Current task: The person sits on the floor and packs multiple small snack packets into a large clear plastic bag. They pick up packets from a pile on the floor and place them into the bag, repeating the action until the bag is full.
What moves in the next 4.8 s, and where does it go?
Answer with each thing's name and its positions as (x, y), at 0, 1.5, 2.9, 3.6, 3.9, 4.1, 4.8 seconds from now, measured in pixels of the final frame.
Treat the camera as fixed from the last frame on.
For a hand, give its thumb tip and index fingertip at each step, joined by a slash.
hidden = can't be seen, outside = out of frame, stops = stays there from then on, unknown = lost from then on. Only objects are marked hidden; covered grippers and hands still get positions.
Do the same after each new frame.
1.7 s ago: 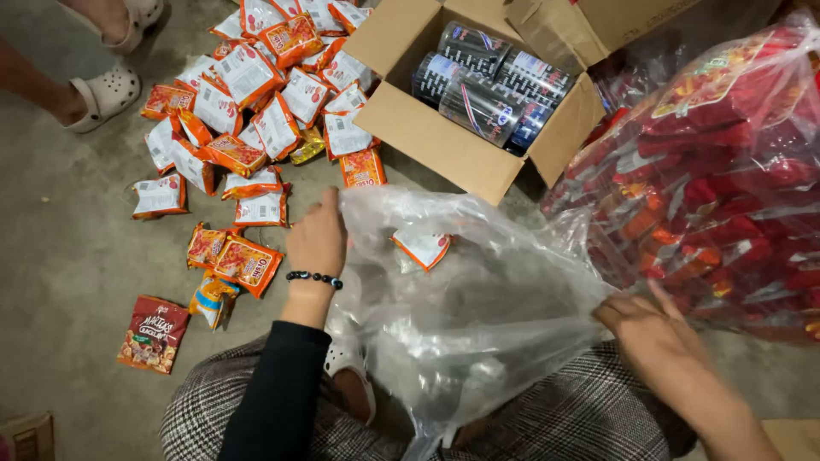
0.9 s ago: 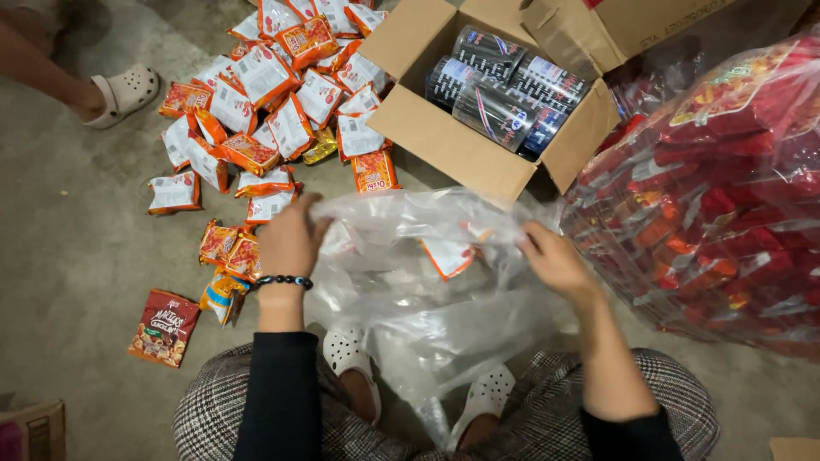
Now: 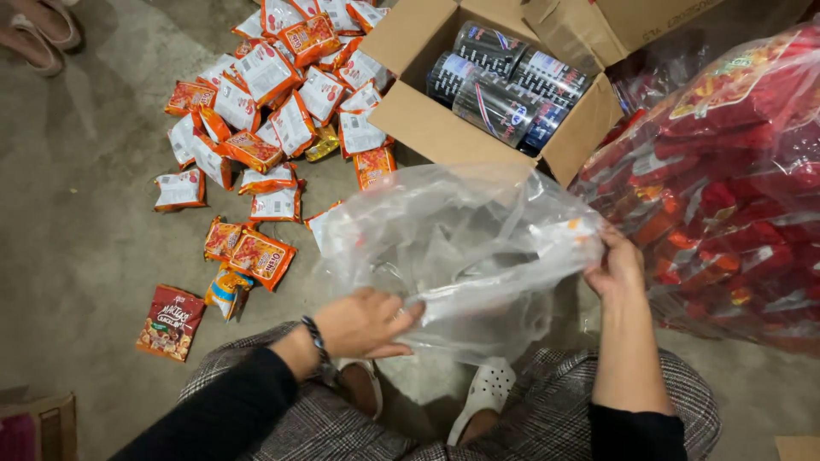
large clear plastic bag: (455, 262) (439, 314) (442, 255) (431, 289) (443, 319) (429, 330) (449, 273)
orange and white snack packet: (424, 296) (424, 296) (424, 296) (424, 296) (424, 296) (475, 292) (467, 244)
left hand: (406, 350)/(419, 307) (360, 279)/(358, 276) (342, 227)/(336, 213) (309, 273)/(293, 248) (350, 293)/(332, 270) (483, 319)/(480, 322) (451, 266)/(448, 246)
right hand: (602, 227)/(594, 215) (543, 250)/(541, 230) (543, 217)/(570, 199) (552, 242)/(553, 225) (515, 256)/(513, 243) (504, 258)/(511, 246) (495, 208)/(492, 187)

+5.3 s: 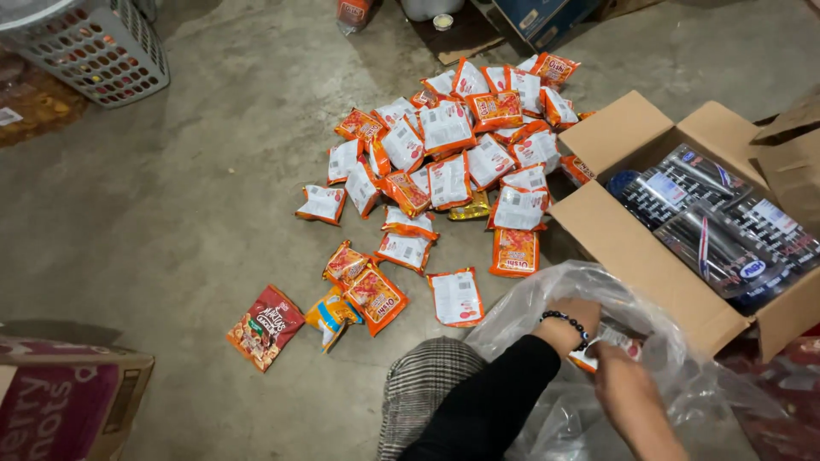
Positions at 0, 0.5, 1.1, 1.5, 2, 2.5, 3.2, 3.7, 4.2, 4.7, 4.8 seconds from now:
large clear plastic bag: (602, 365) (602, 394) (589, 380) (579, 423) (584, 417) (579, 418) (585, 410) (572, 398) (550, 379) (549, 379) (546, 386)
orange and white snack packet: (610, 348) (608, 337) (608, 337) (582, 382) (576, 368) (597, 370) (581, 334) (567, 326) (583, 317) (550, 314) (551, 313)
left hand: (592, 319)/(588, 316) (547, 318)/(547, 297) outside outside (580, 285)/(588, 278) (564, 291)/(574, 281) (560, 290)/(567, 281) (573, 285)/(593, 245) outside outside outside
right hand: (608, 363)/(603, 348) (653, 393)/(659, 380) (607, 325)/(608, 331) (562, 374)/(567, 346) (579, 359)/(583, 335) (603, 349)/(591, 358) (578, 311)/(573, 310) (573, 289)/(566, 289) (576, 285)/(567, 287) (561, 288)/(553, 295) (558, 292)/(550, 299)

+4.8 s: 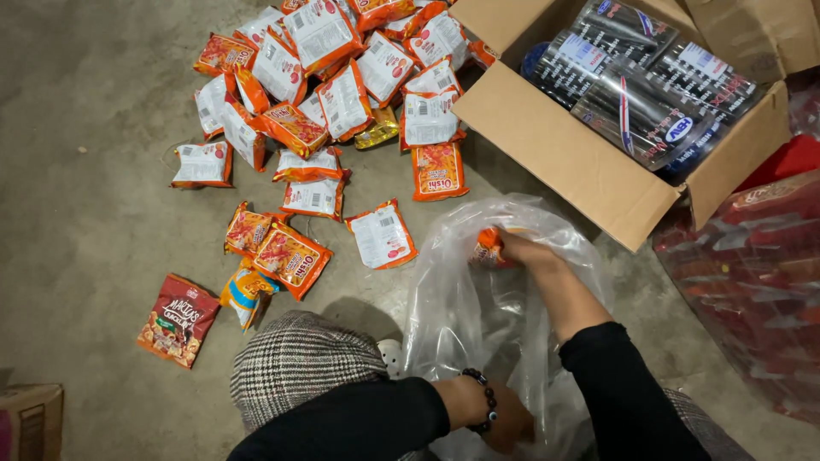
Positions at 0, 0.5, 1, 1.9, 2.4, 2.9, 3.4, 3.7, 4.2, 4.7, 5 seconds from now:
large clear plastic bag: (500, 320) (488, 317) (487, 322) (487, 309) (520, 289) (493, 288) stops
orange and white snack packet: (491, 247) (480, 247) (470, 258) (485, 280) stops
orange and white snack packet: (381, 236) (381, 236) (381, 236) (381, 236) (381, 236) (381, 236) (395, 246) (351, 239) (303, 274) (304, 272) (295, 231)
orange Oishi snack packet: (291, 259) (291, 259) (291, 259) (291, 259) (291, 259) (291, 259) (291, 259) (291, 259) (290, 253) (289, 247) (257, 166)
left hand: (472, 418)/(473, 416) (475, 415)/(473, 412) (476, 402)/(475, 395) (517, 431)/(510, 405) (258, 313)/(266, 302) (352, 264)/(358, 260) (393, 267)/(384, 260) (343, 263)/(342, 260) (289, 256)/(267, 268) (288, 269)/(277, 252) (294, 253)/(262, 183)
right hand: (491, 224)/(488, 231) (485, 253)/(483, 250) (474, 265)/(475, 262) (482, 289)/(489, 287) (532, 298)/(514, 294) (389, 192)/(380, 175) (395, 244)/(405, 206) (344, 235)/(350, 216) (315, 271)/(306, 249) (297, 257)/(309, 218) (364, 243)/(297, 124)

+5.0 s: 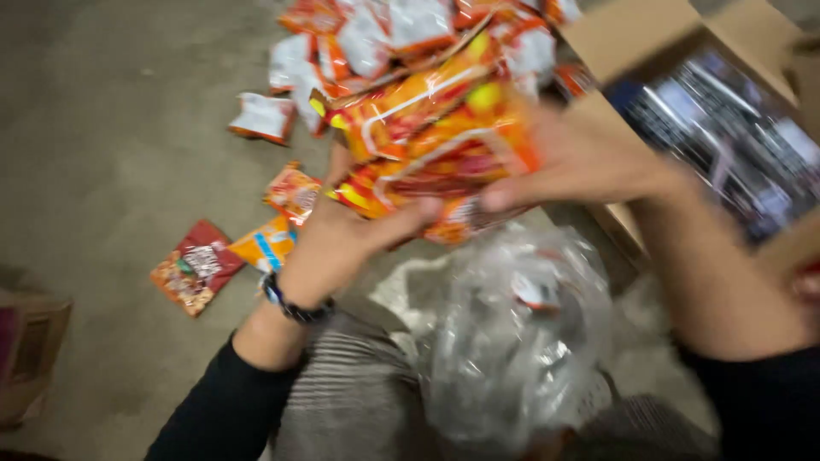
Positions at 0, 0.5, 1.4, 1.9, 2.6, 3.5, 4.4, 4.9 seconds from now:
large clear plastic bag: (519, 333) (498, 334) (506, 324) (514, 339) (528, 336) (543, 331) (543, 338) (547, 336)
orange and white snack packet: (429, 186) (591, 392) (532, 326) (531, 317) (515, 281) (551, 276) (553, 280) (573, 311)
orange Oishi snack packet: (416, 115) (615, 397) (539, 349) (530, 326) (513, 291) (547, 292) (546, 293) (566, 322)
left hand: (432, 204)/(405, 134) (506, 417)/(509, 400) (522, 385)/(514, 364) outside/(545, 419) outside/(598, 453) (570, 454)/(565, 445) (538, 303)/(539, 284) (375, 111)/(371, 106)
right hand: (491, 213)/(457, 87) (613, 391)/(583, 322) (557, 368)/(547, 320) (539, 344)/(534, 300) (508, 308)/(511, 271) (543, 310)/(538, 254) (558, 323)/(551, 318) (473, 233)/(465, 223)

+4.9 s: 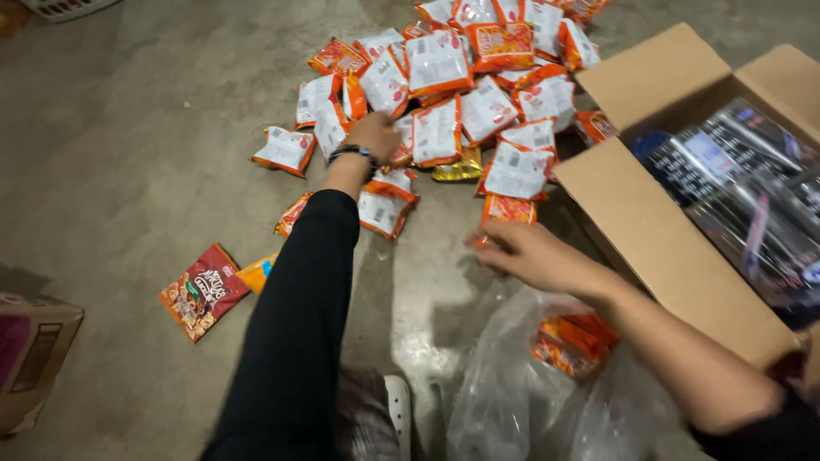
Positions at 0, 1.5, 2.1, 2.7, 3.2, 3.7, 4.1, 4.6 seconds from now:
large clear plastic bag: (557, 382) (557, 382) (557, 382) (557, 382) (557, 382) (535, 385) (538, 368) (538, 368)
orange and white snack packet: (391, 181) (510, 205) (497, 204) (628, 245) (688, 449) outside (569, 403) (537, 399)
orange Oishi snack packet: (509, 213) (509, 233) (497, 227) (635, 260) (653, 393) outside (558, 364) (539, 377)
left hand: (394, 133)/(391, 128) (486, 200)/(465, 206) (491, 187)/(481, 222) (641, 278)/(534, 202) outside/(621, 373) outside (492, 370)/(504, 362) (486, 374)/(463, 364)
right hand: (478, 258)/(471, 247) (507, 208)/(509, 204) (509, 197)/(494, 215) (681, 218)/(625, 208) (699, 435)/(672, 359) outside/(661, 395) (574, 410)/(578, 355) (535, 428)/(546, 350)

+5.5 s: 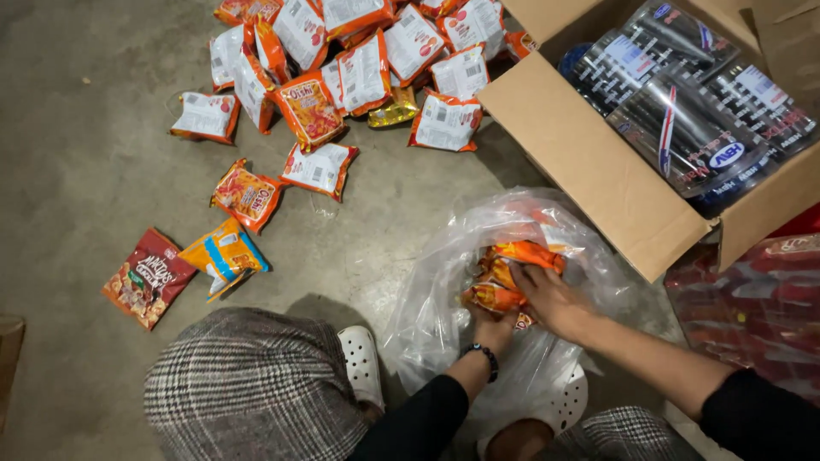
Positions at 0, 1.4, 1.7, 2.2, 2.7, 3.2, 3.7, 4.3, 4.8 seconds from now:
large clear plastic bag: (502, 305) (502, 305) (502, 305) (502, 305) (502, 305) (502, 305) (501, 297) (508, 318) (507, 335)
orange Oishi snack packet: (309, 109) (309, 109) (307, 114) (310, 168) (293, 85) (516, 288) (504, 343) (474, 371) (478, 370)
orange and white snack packet: (318, 168) (318, 168) (318, 168) (323, 197) (268, 101) (476, 223) (486, 294) (469, 343) (471, 344)
left hand: (516, 306)/(480, 287) (319, 150)/(304, 151) (326, 133)/(290, 131) (324, 199)/(314, 207) (300, 111)/(318, 106) (506, 340)/(468, 233) (481, 413)/(474, 384) (488, 421)/(484, 414) outside/(497, 460)
right hand: (530, 311)/(515, 269) (373, 177)/(359, 150) (350, 158)/(349, 130) (326, 172)/(338, 149) (325, 104)/(328, 92) (569, 289)/(523, 252) (509, 333)/(498, 299) (488, 394)/(492, 325) (497, 393)/(476, 327)

